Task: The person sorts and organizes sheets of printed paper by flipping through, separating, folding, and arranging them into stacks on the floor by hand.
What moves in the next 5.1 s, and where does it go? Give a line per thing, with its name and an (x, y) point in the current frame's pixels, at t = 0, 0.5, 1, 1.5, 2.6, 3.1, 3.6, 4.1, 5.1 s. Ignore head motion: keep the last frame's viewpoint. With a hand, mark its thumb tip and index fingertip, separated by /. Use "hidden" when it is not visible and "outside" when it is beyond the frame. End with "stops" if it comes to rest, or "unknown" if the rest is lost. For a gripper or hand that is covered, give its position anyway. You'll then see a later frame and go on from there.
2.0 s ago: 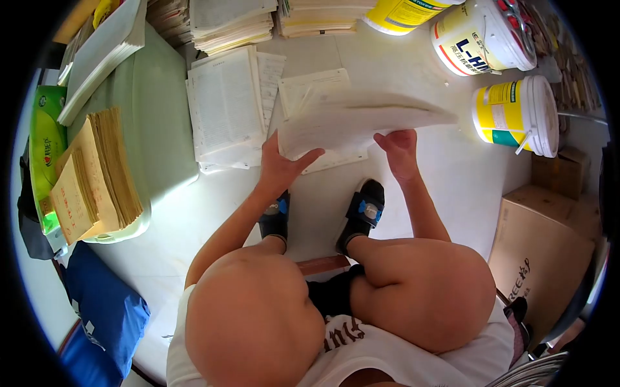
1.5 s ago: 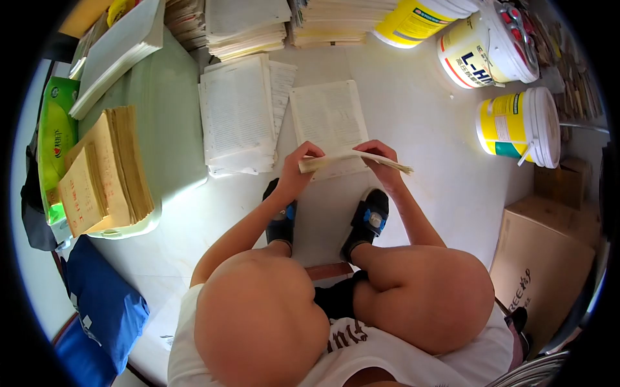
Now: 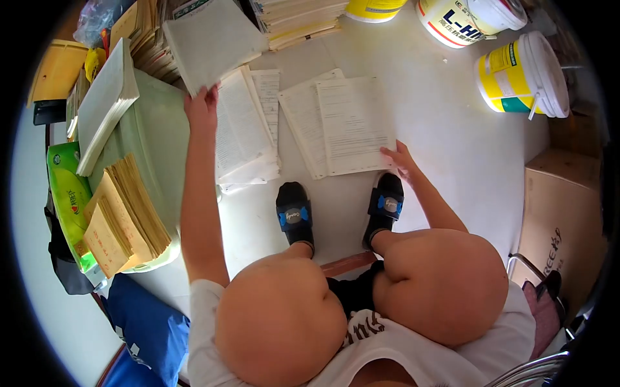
thin sheaf of printed pages: (355, 126) (400, 113) (412, 111) (349, 115) hidden hidden hidden hidden hidden
thick stack of printed pages: (213, 43) (311, 136) (328, 129) (332, 132) (356, 138) (355, 145) (351, 139) (332, 130) (332, 130)
left hand: (206, 87)/(200, 84) (293, 189)/(288, 175) (320, 175)/(315, 166) (316, 168)/(316, 169) (319, 173)/(312, 155) (331, 162)/(314, 147) (323, 160)/(314, 150) (304, 153)/(287, 140) (301, 170)/(305, 161)
right hand: (381, 148)/(380, 140) (415, 145)/(413, 136) (421, 142)/(422, 134) (374, 144)/(376, 137) (371, 148)/(372, 129) (363, 155)/(363, 146) (363, 151)/(361, 141) (366, 137)/(369, 126) (309, 162)/(315, 153)

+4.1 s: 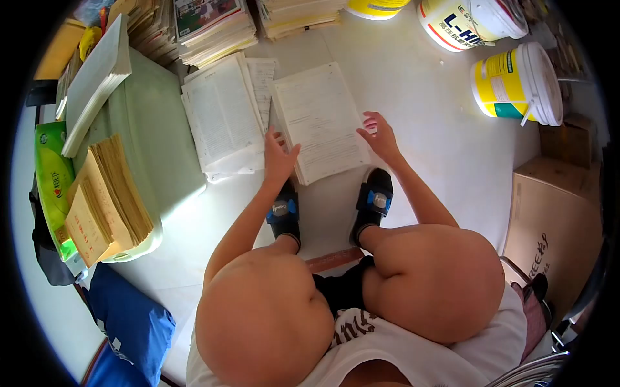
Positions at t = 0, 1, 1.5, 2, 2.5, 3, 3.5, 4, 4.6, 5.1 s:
printed sheet: (321, 122) (323, 122) (328, 120) (330, 119) (332, 119) (428, 106) (407, 111) stops
printed sheet: hidden hidden hidden hidden hidden (329, 123) (329, 123) (329, 123) (331, 121) (365, 115)
left hand: (295, 143)/(278, 129) (291, 160)/(295, 151) (302, 147)/(300, 142) (300, 145)/(301, 145) (301, 151)/(298, 150) (300, 151)/(296, 150) (300, 151)/(297, 150) (302, 152)/(299, 151) (297, 151)/(302, 147) (297, 155)/(294, 138)
right hand: (359, 131)/(362, 119) (299, 153)/(305, 144) (307, 148)/(310, 147) (308, 151)/(309, 147) (318, 140)/(320, 139) (451, 95)/(453, 98) (372, 123)/(384, 105) (332, 144)/(336, 126) (314, 147)/(317, 140) (384, 120)/(384, 114)

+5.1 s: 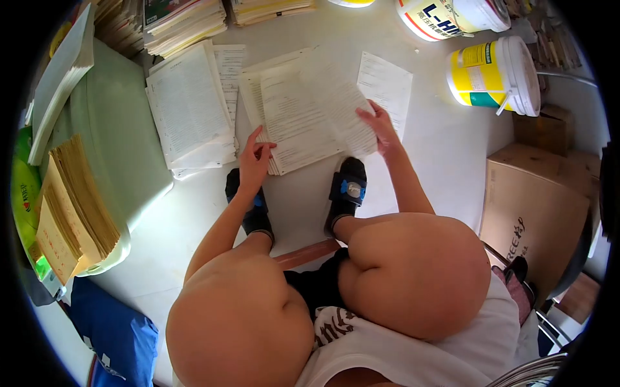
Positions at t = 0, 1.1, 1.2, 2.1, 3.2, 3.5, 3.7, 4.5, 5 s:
printed sheet: (339, 102) (388, 156) stops
printed sheet: (297, 116) (297, 116) (297, 116) (341, 107) (395, 113) stops
left hand: (267, 146)/(263, 128) (266, 146)/(266, 130) (266, 146)/(267, 131) (269, 151)/(275, 145) (267, 152)/(262, 131) (266, 152)/(264, 132) (266, 151)/(270, 138) (274, 152)/(272, 146) (275, 152)/(272, 149)
right hand: (359, 108)/(358, 101) (328, 117)/(334, 105) (305, 126)/(312, 113) (368, 98)/(367, 101) (312, 127)/(313, 109) (274, 146)/(279, 119) (272, 142)/(278, 120) (275, 145)/(284, 138) (285, 137)/(289, 133)

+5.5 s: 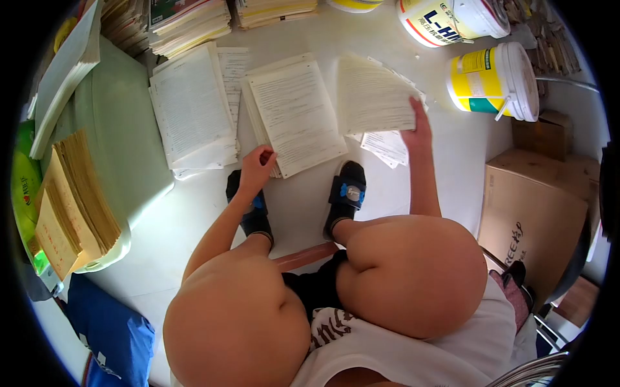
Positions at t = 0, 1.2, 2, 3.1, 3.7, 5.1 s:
printed sheet: (378, 97) (389, 116) (389, 116) (389, 116) (389, 116) hidden
small bundle of printed sheets: (298, 115) (298, 115) (298, 105) (393, 100) (396, 107) (433, 104)
left hand: (276, 154)/(272, 154) (276, 152)/(274, 147) (271, 156)/(276, 146) (273, 155)/(277, 152) (270, 156)/(275, 153) (408, 94)/(413, 78)
right hand: (412, 99)/(407, 92) (298, 156)/(302, 130) (318, 135)/(313, 127) (372, 123)/(383, 114) (407, 126)/(426, 134) (435, 114)/(438, 105)

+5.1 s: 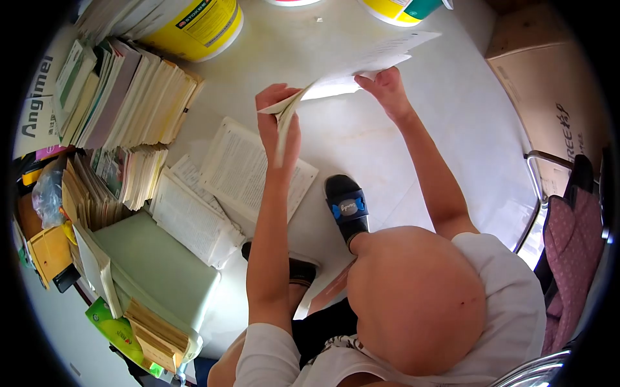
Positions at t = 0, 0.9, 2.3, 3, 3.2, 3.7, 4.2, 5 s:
small bundle of printed sheets: (334, 82) (314, 95) (331, 125) (321, 143) (292, 123) (213, 169) (184, 216) (188, 234)
left hand: (293, 106)/(280, 89) (280, 105)/(266, 105) (301, 139)/(294, 134) (312, 173)/(304, 162) (290, 177)/(286, 169) (220, 237)/(215, 215) (202, 252)/(195, 236) (199, 259)/(193, 253)
right hand: (355, 82)/(354, 66) (349, 97)/(346, 82) (344, 112)/(338, 108) (332, 133)/(328, 129) (324, 129)/(322, 123) (269, 174)/(256, 156) (213, 211)/(208, 200) (218, 228)/(215, 221)

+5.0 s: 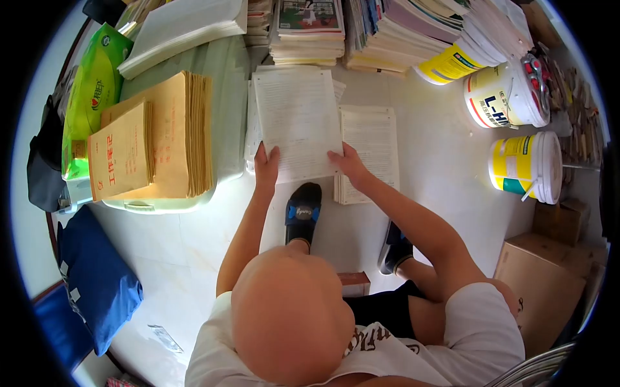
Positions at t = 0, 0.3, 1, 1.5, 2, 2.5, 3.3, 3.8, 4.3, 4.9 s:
small bundle of printed sheets: (297, 123) (307, 67) (314, 56) stops
printed sheet: (370, 155) (370, 155) (370, 155) (370, 155) (370, 155) (371, 154) (375, 156) (437, 148) (431, 156) (431, 156)
left hand: (277, 148)/(273, 137) (281, 100)/(276, 90) (287, 81)/(285, 81) (340, 171)/(329, 156) (343, 169)/(334, 161) (344, 167)/(338, 160) stops
right hand: (330, 152)/(327, 144) (344, 99)/(340, 92) (353, 67)/(356, 67) (364, 183)/(372, 167) (348, 178)/(357, 165) (356, 167)/(360, 160) (360, 163)/(362, 164) (460, 133)/(465, 132) (407, 172)/(417, 160) (361, 163)/(368, 153)

